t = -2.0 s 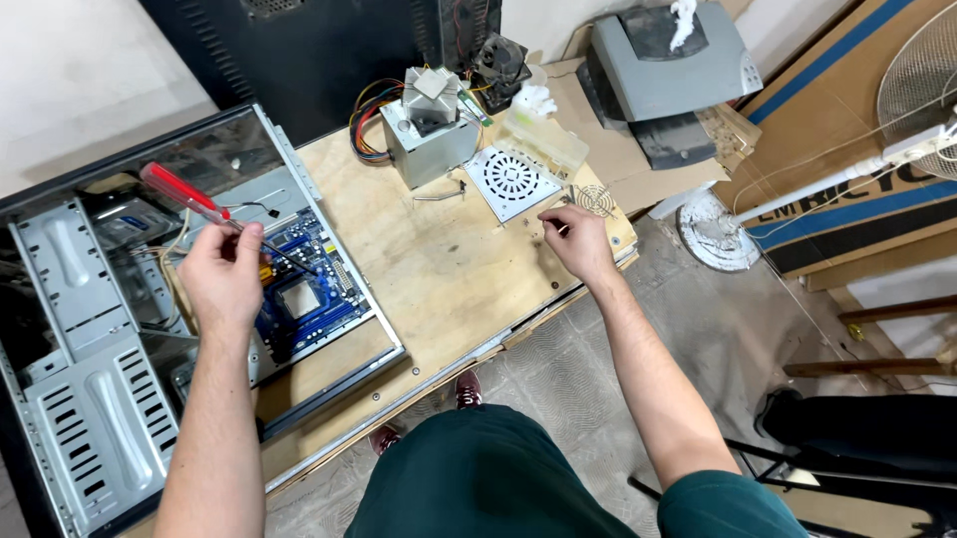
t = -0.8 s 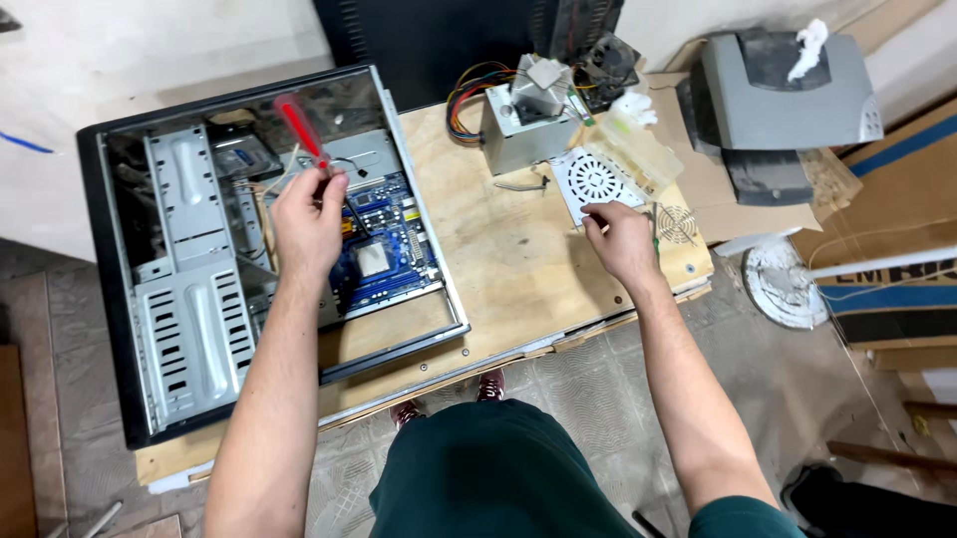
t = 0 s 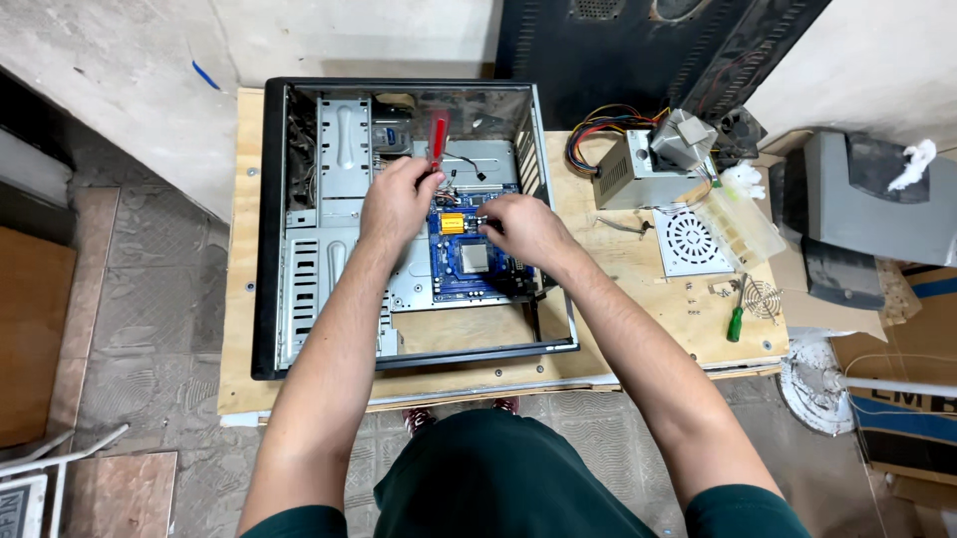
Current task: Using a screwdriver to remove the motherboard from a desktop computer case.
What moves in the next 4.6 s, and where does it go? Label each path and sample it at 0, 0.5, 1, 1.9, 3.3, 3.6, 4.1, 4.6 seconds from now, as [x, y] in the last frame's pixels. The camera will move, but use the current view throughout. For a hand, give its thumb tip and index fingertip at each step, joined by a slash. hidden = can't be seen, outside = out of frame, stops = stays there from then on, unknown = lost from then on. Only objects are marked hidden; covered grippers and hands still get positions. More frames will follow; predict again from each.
red-handled screwdriver: [437, 151] [442, 151] [442, 150] [443, 152] [444, 151] [443, 147] [417, 123] [375, 109]
blue motherboard: [476, 250] [476, 250] [479, 243] [477, 242] [476, 240] [470, 237] [466, 240] [462, 214]
small orange heatsink: [452, 223] [452, 223] [452, 223] [452, 223] [453, 221] [447, 218] [440, 214] [429, 188]
left hand: [440, 176]/[434, 176] [443, 176]/[436, 179] [443, 176]/[438, 180] [443, 179]/[439, 182] [443, 178]/[440, 181] [442, 176]/[437, 180] [406, 154]/[418, 162] [375, 138]/[386, 146]
right hand: [484, 226]/[480, 217] [468, 297]/[436, 236] [481, 291]/[434, 240] [487, 292]/[453, 231] [476, 306]/[450, 232] [472, 303]/[445, 230] [464, 311]/[440, 229] [464, 301]/[429, 206]

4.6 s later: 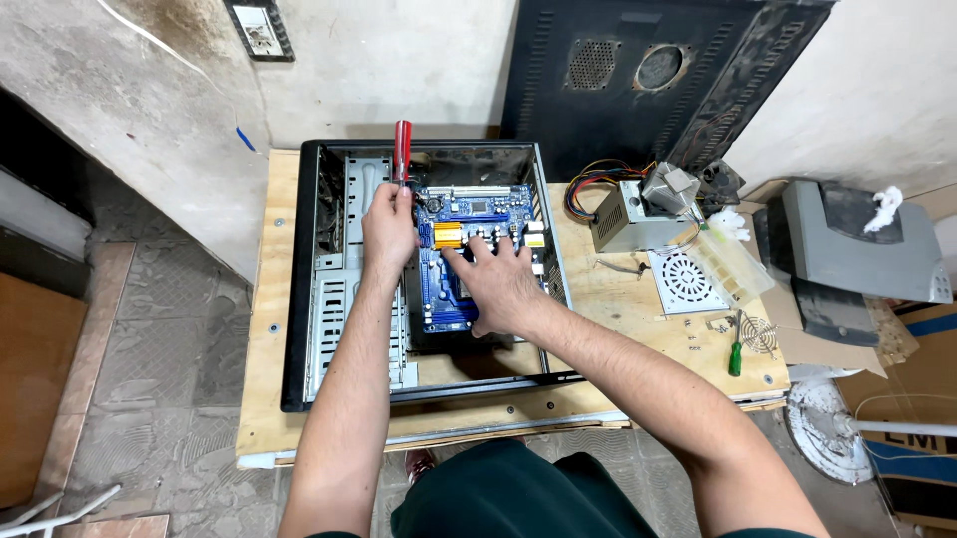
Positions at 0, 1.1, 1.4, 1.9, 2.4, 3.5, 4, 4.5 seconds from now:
red-handled screwdriver: [402, 167] [537, 194] [583, 203] [635, 239] [681, 347] hidden hidden hidden
blue motherboard: [478, 257] [607, 250] [625, 256] [699, 260] [794, 283] [815, 300] [789, 309] [713, 310]
small orange heatsink: [447, 235] [577, 231] [592, 236] [671, 239] [769, 258] [788, 280] [761, 292] [684, 297]
left hand: [401, 192]/[410, 198] [577, 232]/[565, 233] [573, 242]/[554, 233] [603, 287]/[594, 264] [656, 333]/[677, 323] [685, 357]/[675, 349] [680, 320]/[679, 323] [680, 312]/[672, 302]
right hand: [484, 335]/[450, 249] [616, 346]/[584, 254] [631, 348]/[605, 258] [689, 351]/[680, 260] [761, 376]/[772, 281] [819, 385]/[800, 300] [794, 397]/[775, 313] [713, 399]/[712, 323]

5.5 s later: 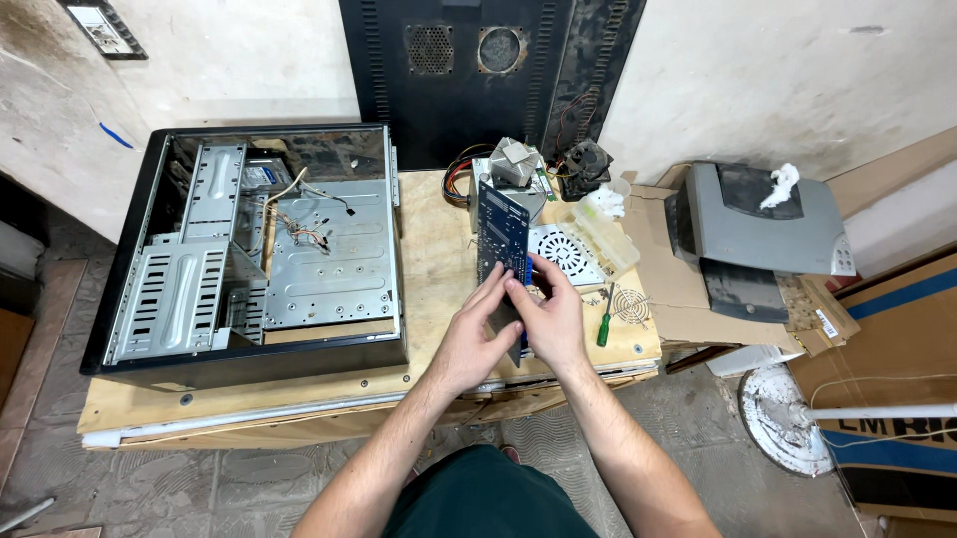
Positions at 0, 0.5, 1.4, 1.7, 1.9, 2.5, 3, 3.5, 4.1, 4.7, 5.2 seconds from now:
blue motherboard: [504, 257] [513, 311] [528, 304] stops
left hand: [515, 327]/[511, 270] [497, 304]/[483, 253] [510, 348]/[513, 310] [513, 356]/[514, 320] [516, 361]/[515, 325] stops
right hand: [511, 282]/[528, 253] [533, 300]/[521, 279] [534, 313]/[544, 302] [530, 316]/[547, 308] [528, 318]/[551, 315] [540, 317]/[547, 330] [541, 313]/[557, 336] [540, 321]/[560, 343] [541, 317]/[562, 335] [536, 319]/[557, 331] [536, 321]/[565, 326]

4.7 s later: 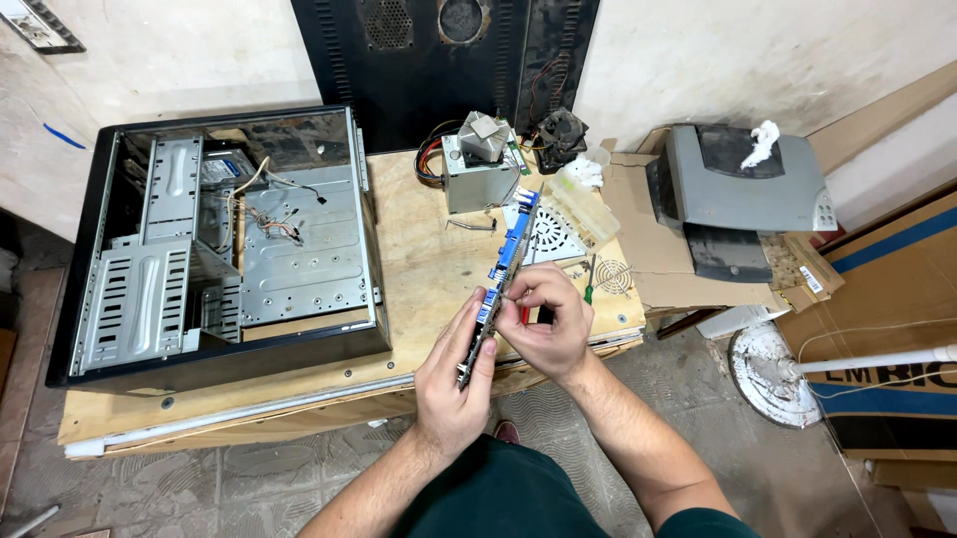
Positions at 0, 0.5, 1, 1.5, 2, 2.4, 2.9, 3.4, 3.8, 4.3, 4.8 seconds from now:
right hand: [507, 295]/[527, 305] [508, 297]/[536, 299] [508, 291]/[531, 302] [505, 286]/[521, 305] [500, 281]/[503, 249] [507, 290]/[493, 282] [503, 292]/[494, 285] [506, 291]/[494, 283] [500, 281]/[514, 276] [505, 283]/[525, 277] [503, 281]/[526, 301]

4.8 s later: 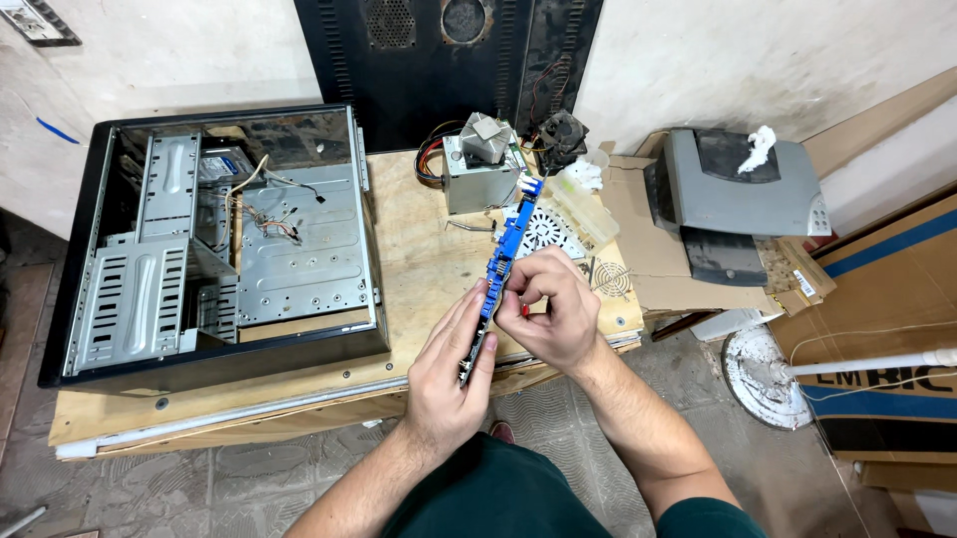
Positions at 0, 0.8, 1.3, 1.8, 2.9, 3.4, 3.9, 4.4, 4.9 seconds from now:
blue motherboard: [499, 273] [507, 302] [504, 303] [483, 257] [468, 244] stops
left hand: [491, 338]/[484, 296] [491, 349]/[496, 309] [488, 345]/[503, 300] [458, 307]/[454, 264] [450, 321]/[438, 284] [450, 324]/[437, 283] [444, 303]/[433, 259] [449, 296]/[437, 252] [449, 295]/[437, 250]
right hand: [509, 282]/[532, 302] [511, 308]/[506, 290] [514, 295]/[502, 289] [479, 303]/[477, 297] [464, 298]/[486, 293] [465, 293]/[483, 304] [469, 290]/[483, 316] [470, 284]/[487, 305] [471, 282]/[482, 307]

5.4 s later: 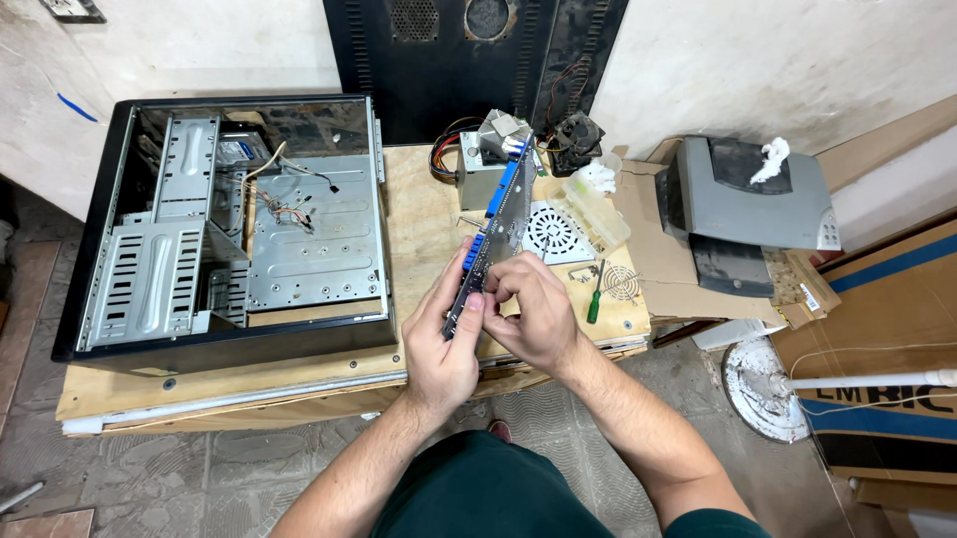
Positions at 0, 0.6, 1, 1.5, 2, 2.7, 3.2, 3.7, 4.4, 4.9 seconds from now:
blue motherboard: [496, 244] [498, 245] [505, 250] [504, 251] [499, 240] [488, 297] [464, 290] stops
small orange heatsink: hidden hidden hidden hidden hidden [517, 299] [494, 299] [487, 297] [486, 292] [491, 282]
left hand: [476, 293]/[468, 249] [471, 298]/[464, 254] [474, 303]/[470, 259] [479, 303]/[472, 258] [497, 308]/[520, 264] [517, 324]/[520, 303] [492, 315]/[491, 297] [476, 316]/[481, 294] [477, 312]/[478, 286] [485, 298]/[487, 272]
right hand: [488, 283]/[500, 302] [484, 295]/[497, 289] [490, 303]/[503, 301] [488, 301]/[499, 297] [565, 234]/[530, 228] [529, 283]/[522, 282] [503, 276]/[498, 276] [502, 290]/[497, 276] [500, 300]/[494, 281] [505, 293]/[498, 266]

